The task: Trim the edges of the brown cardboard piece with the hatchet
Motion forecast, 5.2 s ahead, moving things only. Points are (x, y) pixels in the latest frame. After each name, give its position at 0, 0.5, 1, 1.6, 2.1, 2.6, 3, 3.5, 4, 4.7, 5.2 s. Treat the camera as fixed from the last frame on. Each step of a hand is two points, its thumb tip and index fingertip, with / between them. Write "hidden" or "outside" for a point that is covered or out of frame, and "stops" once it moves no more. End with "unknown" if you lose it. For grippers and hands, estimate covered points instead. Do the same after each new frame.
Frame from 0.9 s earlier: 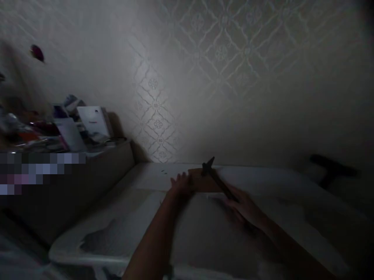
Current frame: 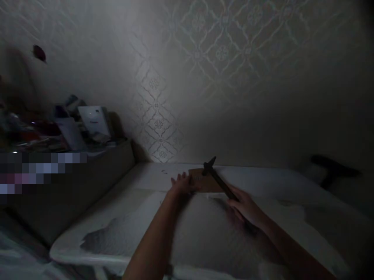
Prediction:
hammer with dark wooden handle: (224, 187) (223, 188) (223, 188) (224, 188) (223, 189) (223, 189) (223, 189) (229, 188) (249, 188) (251, 193) (251, 193)
right hand: (226, 200)/(220, 185) (225, 201)/(220, 185) (225, 201)/(221, 185) (226, 201)/(220, 185) (226, 201)/(220, 185) (226, 201)/(220, 185) (225, 201)/(220, 185) (229, 196)/(223, 187) (247, 191)/(248, 197) (228, 197)/(225, 186) (224, 202)/(221, 192)

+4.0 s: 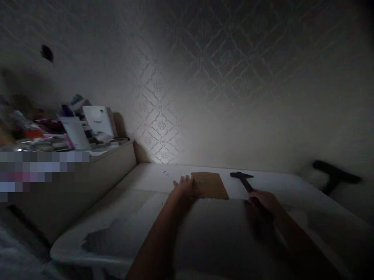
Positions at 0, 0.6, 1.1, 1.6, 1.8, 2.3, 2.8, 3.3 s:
small metal nail: (168, 175) hidden hidden (183, 174) (187, 173) (203, 181) stops
left hand: (201, 194)/(194, 178) (174, 178)/(173, 172) (167, 179)/(170, 179) (180, 174)/(180, 171) (187, 173)/(186, 172) (203, 182)/(204, 181) unknown
right hand: (249, 195)/(250, 200) (230, 200)/(227, 189) (226, 205)/(222, 194) (225, 205)/(220, 195) (224, 205)/(219, 195) (223, 208)/(217, 197) stops

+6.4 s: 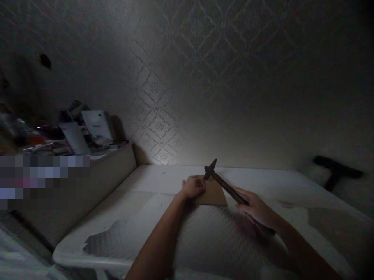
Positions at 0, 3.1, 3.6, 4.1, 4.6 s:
hammer with dark wooden handle: (233, 194) (230, 193) (229, 194) (229, 194) (225, 193)
left hand: (204, 191)/(204, 188) (203, 198)/(194, 180) stops

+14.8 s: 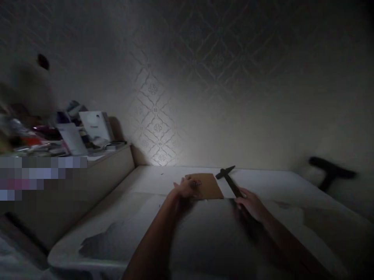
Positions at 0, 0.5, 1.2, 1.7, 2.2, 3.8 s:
hammer with dark wooden handle: hidden (238, 193) (246, 199) stops
left hand: (199, 198)/(200, 184) (199, 200)/(200, 184) (189, 176)/(187, 174) (167, 179)/(168, 173) (168, 185)/(167, 180) (183, 194)/(186, 193)

